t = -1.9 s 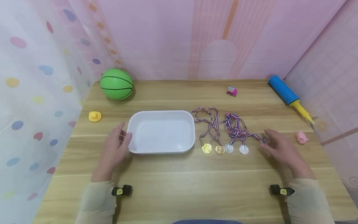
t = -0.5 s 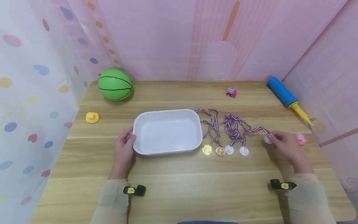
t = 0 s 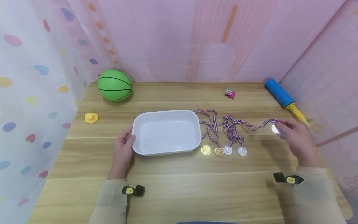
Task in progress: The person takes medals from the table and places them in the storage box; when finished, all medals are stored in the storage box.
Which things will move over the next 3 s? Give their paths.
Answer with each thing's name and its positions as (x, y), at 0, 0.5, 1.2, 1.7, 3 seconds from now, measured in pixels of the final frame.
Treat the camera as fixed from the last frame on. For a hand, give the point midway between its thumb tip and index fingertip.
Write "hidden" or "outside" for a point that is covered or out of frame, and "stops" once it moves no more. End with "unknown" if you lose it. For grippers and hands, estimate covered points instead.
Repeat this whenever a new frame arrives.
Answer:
silver medal with striped ribbon: (276, 129) (290, 117) (295, 95) (279, 94) (207, 98)
right hand: (265, 123) (276, 109) (289, 90) (274, 87) (199, 87)

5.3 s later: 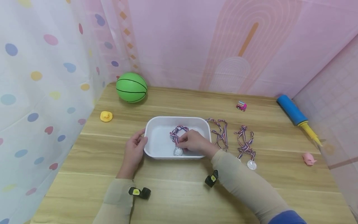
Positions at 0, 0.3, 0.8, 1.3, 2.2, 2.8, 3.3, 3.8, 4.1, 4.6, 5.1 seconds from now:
silver medal with striped ribbon: (252, 165) (252, 165) (252, 165) (252, 165) (252, 165) (252, 164) (251, 164) (251, 165) (252, 166) (253, 164) (260, 156)
right hand: (169, 146) (170, 147) (170, 146) (171, 145) (247, 149) (242, 155) (241, 158) (240, 160) (241, 159) (242, 156) (249, 148)

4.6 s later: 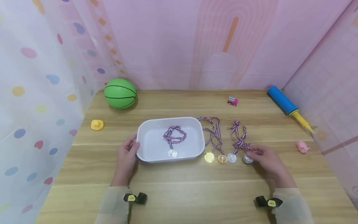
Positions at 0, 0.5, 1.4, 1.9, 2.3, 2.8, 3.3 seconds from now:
silver medal with striped ribbon: (248, 159) (253, 149) (261, 136) (262, 132) (272, 123) (278, 109) (277, 97)
silver medal with striped ribbon: (232, 158) (232, 158) (235, 147) (231, 148) stops
right hand: (237, 151) (242, 143) (248, 126) (250, 123) (259, 113) (267, 100) (264, 87)

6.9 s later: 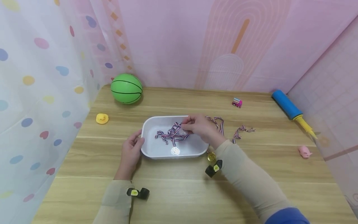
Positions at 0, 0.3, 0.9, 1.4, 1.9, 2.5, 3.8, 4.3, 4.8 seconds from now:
silver medal with striped ribbon: (184, 131) (180, 138) (176, 147) (176, 151) stops
right hand: (173, 126) (171, 131) (168, 139) (168, 144) (168, 145) (182, 133) (225, 143) (224, 144) (227, 145)

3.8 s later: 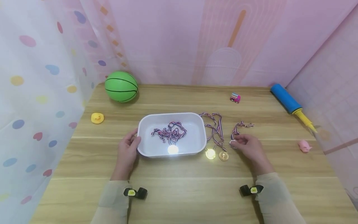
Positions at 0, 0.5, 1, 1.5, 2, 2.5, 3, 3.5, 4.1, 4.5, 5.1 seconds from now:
silver medal with striped ribbon: (233, 143) (234, 143) (235, 146) (238, 146) (238, 147) (238, 146) (238, 144) (241, 138) (238, 131) (228, 129) (205, 129)
right hand: (223, 140) (223, 141) (226, 142) (227, 140) (227, 140) (227, 138) (227, 138) (230, 131) (228, 124) (218, 120) (194, 121)

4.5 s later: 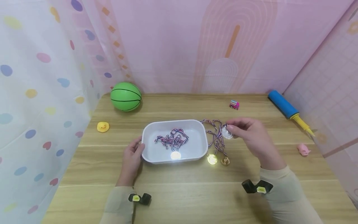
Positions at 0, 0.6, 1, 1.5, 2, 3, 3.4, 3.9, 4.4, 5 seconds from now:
silver medal with striped ribbon: (227, 133) (206, 133) (199, 135) (193, 136) (181, 144) (175, 154) stops
right hand: (218, 125) (196, 126) (189, 129) (184, 131) (172, 138) (167, 149) (168, 150) (170, 149) (186, 137) (219, 151)

